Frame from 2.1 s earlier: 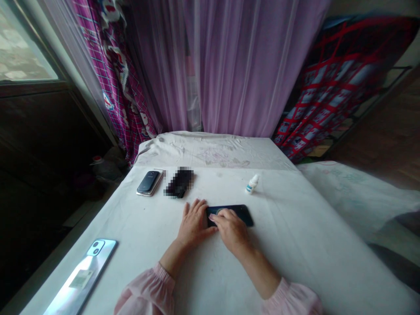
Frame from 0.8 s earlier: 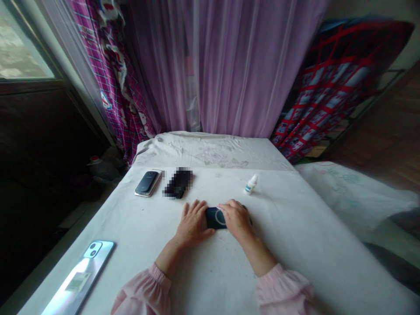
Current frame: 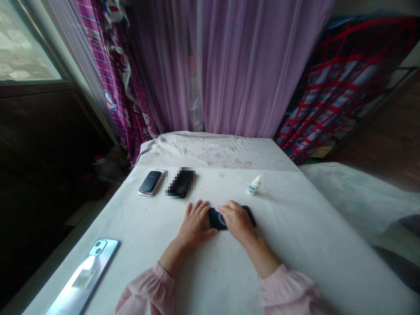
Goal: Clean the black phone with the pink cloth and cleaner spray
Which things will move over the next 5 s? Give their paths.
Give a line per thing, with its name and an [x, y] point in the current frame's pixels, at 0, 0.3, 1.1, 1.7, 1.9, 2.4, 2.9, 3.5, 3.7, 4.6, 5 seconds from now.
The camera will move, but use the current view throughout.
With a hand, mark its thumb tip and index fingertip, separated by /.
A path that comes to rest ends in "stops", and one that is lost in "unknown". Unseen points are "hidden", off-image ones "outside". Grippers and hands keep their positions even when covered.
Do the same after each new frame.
pink cloth: [218, 210] [222, 226] [230, 218] [227, 221] [227, 210] [231, 213] [230, 218] [231, 216] [225, 209] [241, 209] [241, 208]
right hand: [221, 210]/[215, 209] [226, 226]/[218, 225] [231, 218]/[225, 217] [230, 220]/[223, 218] [229, 211]/[223, 211] [234, 214]/[227, 213] [233, 218]/[226, 217] [233, 217]/[226, 216] [228, 211]/[221, 210] [244, 211]/[238, 208] [246, 211]/[239, 208]

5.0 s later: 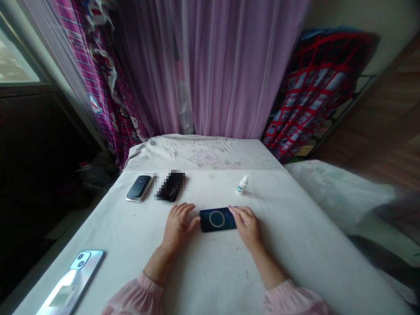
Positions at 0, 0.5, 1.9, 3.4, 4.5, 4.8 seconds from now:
black phone: [221, 219] [218, 219] [213, 220] [212, 220] [213, 220] [212, 225]
pink cloth: [231, 208] [234, 216] [217, 222] [220, 221] [220, 202] [221, 207]
left hand: [196, 217]/[195, 205] [201, 218]/[199, 205] [222, 241]/[205, 213] [220, 239]/[206, 212] [222, 244]/[206, 212] [206, 247]/[209, 215]
right hand: [235, 210]/[229, 208] [237, 218]/[231, 216] [221, 223]/[214, 220] [222, 218]/[220, 223] [223, 202]/[218, 201] [225, 208]/[219, 206]

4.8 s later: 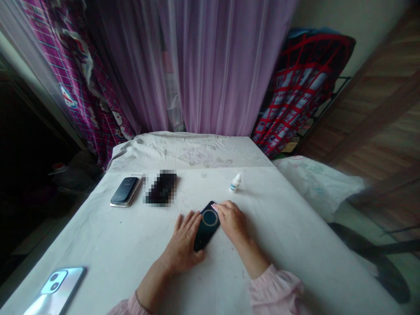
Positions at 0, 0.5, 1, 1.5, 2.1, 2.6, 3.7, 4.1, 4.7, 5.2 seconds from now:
pink cloth: [215, 207] [211, 201] [217, 212] [228, 200] [213, 211] [219, 208] [212, 209] [208, 211] [210, 211] [221, 206]
left hand: [201, 249]/[203, 216] [209, 246]/[199, 216] [207, 244]/[200, 215] [209, 246]/[198, 217] [200, 244]/[194, 218] stops
right hand: [219, 208]/[213, 206] [211, 202]/[207, 202] [221, 213]/[214, 209] [229, 201]/[224, 198] [216, 212]/[210, 210] [221, 209]/[215, 208] [215, 210]/[210, 210] [210, 211]/[206, 211] [211, 211]/[208, 211] [222, 207]/[218, 207]

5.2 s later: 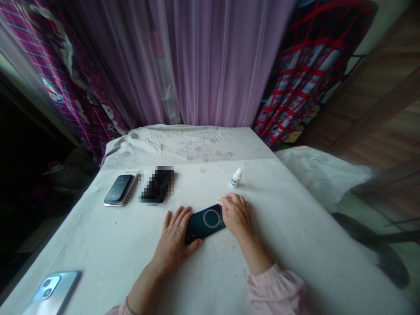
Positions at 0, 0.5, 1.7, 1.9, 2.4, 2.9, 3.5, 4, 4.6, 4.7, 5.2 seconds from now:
pink cloth: [220, 202] [214, 206] [203, 211] [214, 206] [206, 210] [203, 214] [216, 218] [218, 223] stops
right hand: [222, 203]/[217, 203] [216, 206]/[212, 205] [206, 210]/[203, 210] [216, 206]/[211, 206] [210, 211]/[204, 210] [209, 215]/[202, 213] [222, 201]/[222, 205] [230, 181]/[237, 180] [226, 183]/[226, 179] [226, 183]/[226, 179] [226, 182]/[227, 175]

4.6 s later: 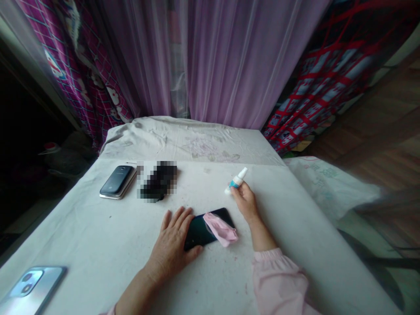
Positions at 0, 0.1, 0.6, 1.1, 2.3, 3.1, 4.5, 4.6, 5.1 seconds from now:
small white spray bottle: [236, 181] [236, 182] [236, 181] [234, 181] [220, 182] [221, 183] [232, 177] stops
right hand: [232, 187]/[232, 182] [232, 187]/[231, 182] [232, 186]/[233, 179] [231, 187]/[231, 179] [218, 191]/[214, 178] [222, 192]/[214, 181] [227, 184]/[230, 175] [228, 183]/[233, 175] [227, 182]/[233, 180]

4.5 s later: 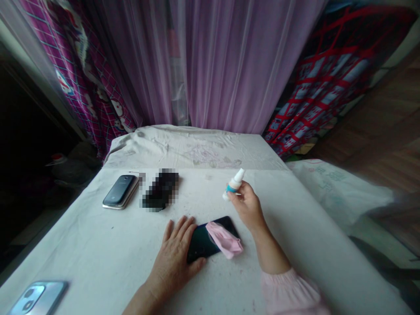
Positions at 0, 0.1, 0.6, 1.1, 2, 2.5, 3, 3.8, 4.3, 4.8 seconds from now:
pink cloth: [225, 241] [225, 241] [225, 241] [225, 241] [225, 241] [225, 241] [223, 239] [220, 222] [205, 226] [222, 221]
small white spray bottle: [234, 185] [236, 184] [236, 186] [243, 185] [242, 185] [236, 185] stops
right hand: [229, 192]/[232, 182] [231, 191]/[235, 182] [229, 189]/[235, 187] [234, 187]/[236, 189] [233, 186]/[237, 188] [226, 190]/[235, 189] [235, 221]/[229, 215] [222, 226]/[214, 218] [210, 233]/[201, 225] [222, 224]/[217, 216]

